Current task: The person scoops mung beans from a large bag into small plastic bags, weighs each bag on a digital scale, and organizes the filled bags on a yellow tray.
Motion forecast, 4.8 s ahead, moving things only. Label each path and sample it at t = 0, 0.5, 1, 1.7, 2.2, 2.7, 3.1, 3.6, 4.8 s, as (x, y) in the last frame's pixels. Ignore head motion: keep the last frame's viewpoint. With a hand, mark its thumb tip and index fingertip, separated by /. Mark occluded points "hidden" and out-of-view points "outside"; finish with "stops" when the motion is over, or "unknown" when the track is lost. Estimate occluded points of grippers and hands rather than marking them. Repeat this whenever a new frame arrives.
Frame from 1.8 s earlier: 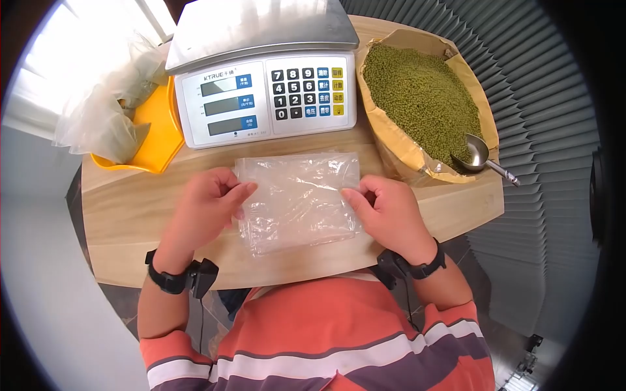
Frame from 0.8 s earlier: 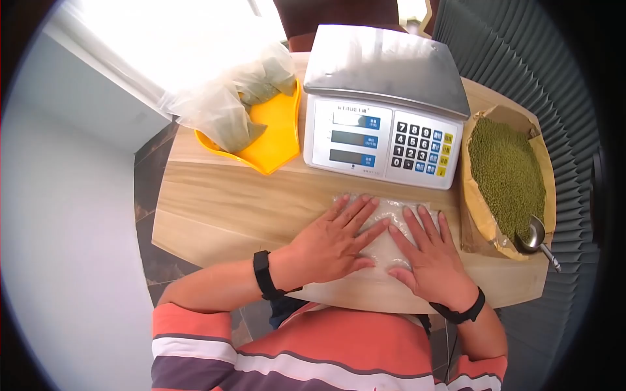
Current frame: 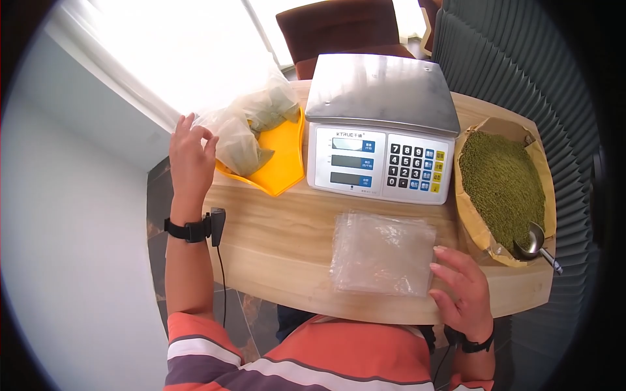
clear zip bag of mung beans: (233, 141) (230, 142) (338, 185) (435, 235) (432, 244) (437, 244) (435, 247) (436, 250) (444, 231)
left hand: (213, 137)/(207, 133) (199, 125)/(195, 126) (302, 140)/(295, 136) (424, 263)/(423, 241) (420, 249)/(413, 247) (411, 230)/(410, 210) (450, 226)/(427, 213) (466, 189)/(448, 192) (426, 235)/(415, 215)
right hand: (429, 294)/(435, 268) (433, 290)/(437, 268) (409, 282)/(408, 238) (464, 254)/(447, 238) (454, 264)/(440, 237) (480, 264)/(464, 230) (473, 263)/(468, 220) (475, 261)/(468, 226) (497, 244)/(476, 222)

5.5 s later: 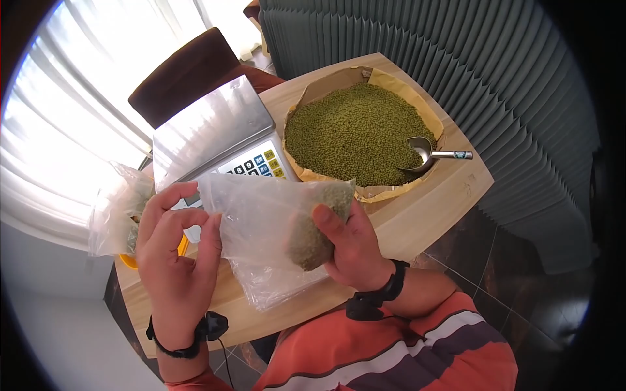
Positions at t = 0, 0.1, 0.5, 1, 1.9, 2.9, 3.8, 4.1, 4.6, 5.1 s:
clear zip bag of mung beans: (278, 219) (277, 216) (274, 226) (274, 227) (381, 103) (381, 77) (381, 80) (378, 77) stops
left hand: (213, 220)/(201, 222) (204, 222)/(193, 226) (220, 241)/(210, 242) (207, 251)/(217, 241) (206, 261)/(205, 252) (207, 249)/(209, 249) (226, 233)/(232, 225) (338, 104)/(339, 109) (347, 101)/(350, 107) (344, 105)/(347, 111)
right hand: (321, 204)/(303, 195) (323, 200)/(304, 192) (317, 205)/(299, 197) (316, 206)/(304, 186) (423, 76)/(412, 74) (377, 40)/(380, 42) (391, 40)/(393, 45) (394, 34)/(391, 42) (427, 45)/(416, 54) (433, 83)/(426, 74)

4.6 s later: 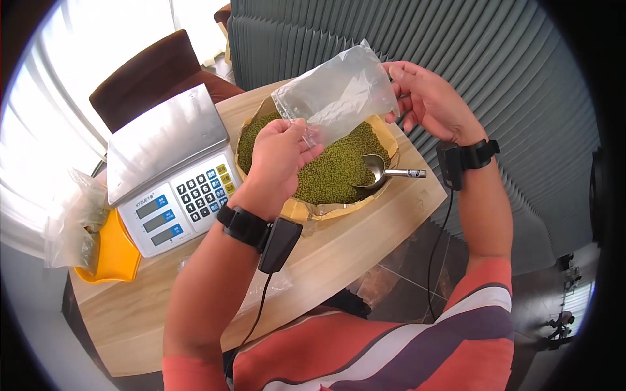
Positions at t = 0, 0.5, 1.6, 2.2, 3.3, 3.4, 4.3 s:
clear zip bag of mung beans: (335, 94) (334, 96) (352, 111) (367, 102) (364, 111) (355, 109) (359, 118)
left hand: (304, 119)/(306, 125) (301, 122)/(303, 128) (314, 136)/(315, 141) (310, 136)/(309, 135) (298, 112)/(306, 112) (291, 105)/(299, 106) (282, 104)/(288, 106)
right hand: (392, 69)/(380, 76) (393, 105)/(387, 96) (384, 78)/(384, 88) (390, 74)/(395, 81) (407, 72)/(405, 81) (405, 76)/(401, 82) (404, 65)/(395, 69)

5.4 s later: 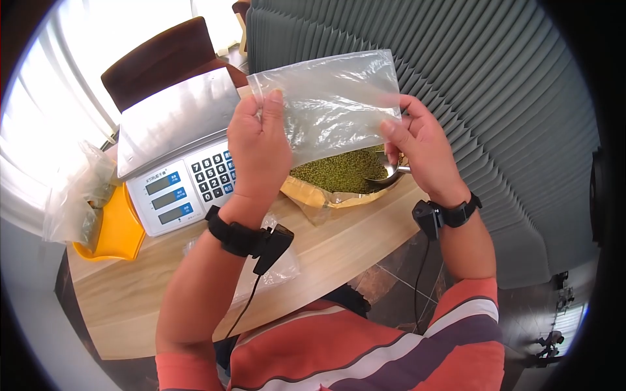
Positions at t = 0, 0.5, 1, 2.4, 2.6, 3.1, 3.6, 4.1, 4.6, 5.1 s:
clear zip bag of mung beans: (328, 106) (259, 162) (243, 259) stops
clear zip bag of mung beans: (72, 219) (72, 219) (72, 219) (72, 219) (75, 227) (65, 236) (181, 221) (219, 222) (231, 219) (298, 152)
left hand: (277, 92)/(280, 106) (193, 154)/(202, 165) (186, 256)/(178, 257) (61, 224)/(53, 220) (63, 224)/(58, 224) (48, 203)/(46, 209) (124, 235)/(115, 230) (182, 195)/(175, 211) (240, 277)/(204, 155) (92, 224)/(117, 154)
right hand: (388, 111)/(381, 108) (355, 183)/(348, 139) (293, 245)/(278, 213) (265, 281)/(245, 241) (266, 281)/(248, 244) (265, 271)/(251, 242) (270, 193)/(206, 195) (287, 195)/(241, 187) (288, 192)/(239, 188) (376, 143)/(330, 128)

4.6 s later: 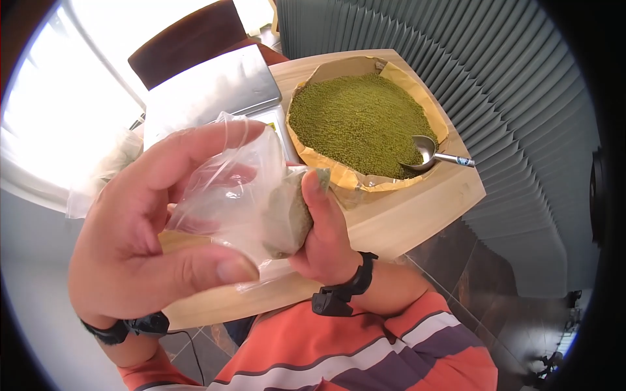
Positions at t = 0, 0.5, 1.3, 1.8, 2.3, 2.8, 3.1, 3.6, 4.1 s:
clear zip bag of mung beans: (254, 195) (332, 129) (401, 80) (410, 66) (405, 70) (403, 65) (413, 75) (402, 98) (403, 74)
left hand: (251, 260)/(227, 126) (101, 196)/(134, 126) (172, 220)/(173, 218) (178, 218)/(180, 218) (180, 218)/(183, 219) (181, 217)/(185, 218) (180, 216)/(185, 209) (365, 73)/(364, 35) (380, 63)/(373, 62)
right hand: (318, 170)/(267, 164) (414, 124)/(365, 105) (402, 45)/(404, 43) (400, 25)/(409, 31) (410, 23)/(418, 32) (420, 27)/(422, 29) (429, 36)/(428, 41) (390, 45)/(387, 41) (436, 62)/(434, 61)

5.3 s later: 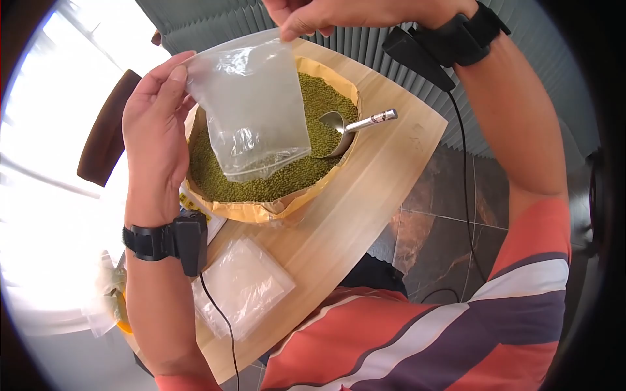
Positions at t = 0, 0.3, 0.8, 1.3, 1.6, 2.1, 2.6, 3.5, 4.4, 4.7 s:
clear zip bag of mung beans: (252, 104) (262, 106) (246, 42) (252, 57) (250, 69) (224, 71) (208, 50) (193, 118) (217, 300) (217, 300)
left hand: (179, 65)/(191, 60) (192, 60)/(194, 46) (233, 100)/(248, 104) (224, 114)/(227, 123) (217, 121)/(224, 118) (155, 100)/(171, 91) (149, 105)/(164, 93) (162, 173)/(166, 176) (198, 330)/(174, 318) (243, 316)/(212, 283)
right hand: (284, 33)/(313, 26) (235, 49)/(251, 46) outside outside outside outside outside/(286, 21) (268, 75)/(257, 55) (250, 295)/(214, 273) (258, 305)/(221, 282)

